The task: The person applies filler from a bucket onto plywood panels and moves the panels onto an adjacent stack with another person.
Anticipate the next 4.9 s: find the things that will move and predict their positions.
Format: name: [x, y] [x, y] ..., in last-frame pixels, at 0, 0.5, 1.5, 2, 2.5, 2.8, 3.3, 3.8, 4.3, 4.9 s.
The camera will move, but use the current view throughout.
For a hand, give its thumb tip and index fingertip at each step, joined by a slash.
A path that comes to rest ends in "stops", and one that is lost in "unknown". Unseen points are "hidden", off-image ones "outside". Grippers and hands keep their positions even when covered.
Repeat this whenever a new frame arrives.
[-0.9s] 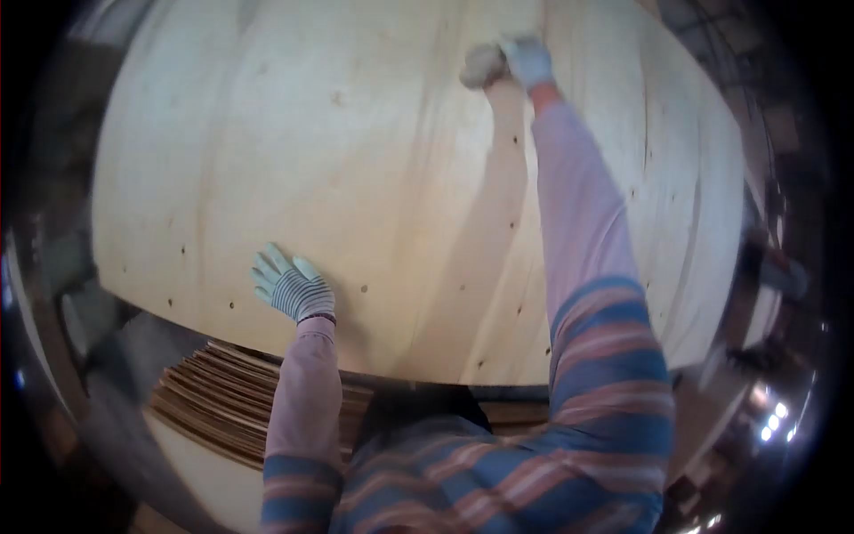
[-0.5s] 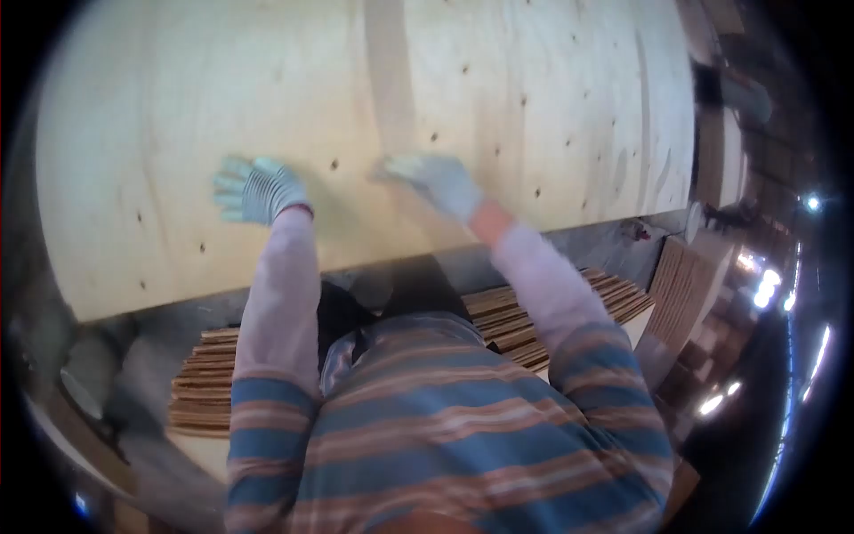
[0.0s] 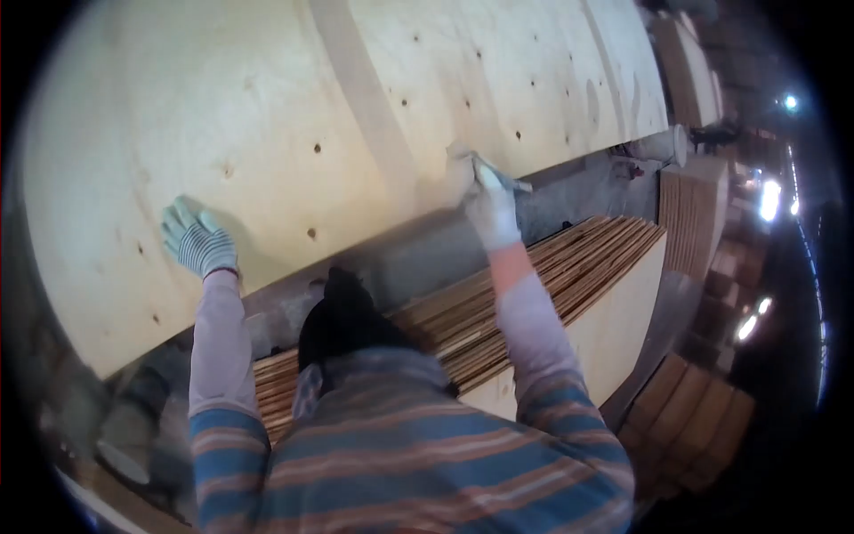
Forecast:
hand scraper with filler on its blade: [464, 167] [379, 255] [189, 274] [27, 258] [33, 237] [93, 383] [83, 335] [105, 402] [213, 519] [308, 532]
left hand: [202, 214]/[179, 198] [200, 221]/[174, 204] [72, 316]/[61, 313] [49, 315]/[42, 314] [52, 312]/[45, 310] [52, 315]/[46, 311] [55, 310]/[47, 308] [62, 305]/[60, 291] [222, 484]/[237, 485] [316, 492]/[333, 495]
right hand: [475, 164]/[468, 158] [388, 240]/[386, 230] [192, 283]/[190, 272] [22, 250]/[23, 242] [32, 241]/[34, 231] [99, 388]/[90, 379] [85, 340]/[84, 329] [107, 408]/[108, 399] [217, 528]/[225, 526] outside

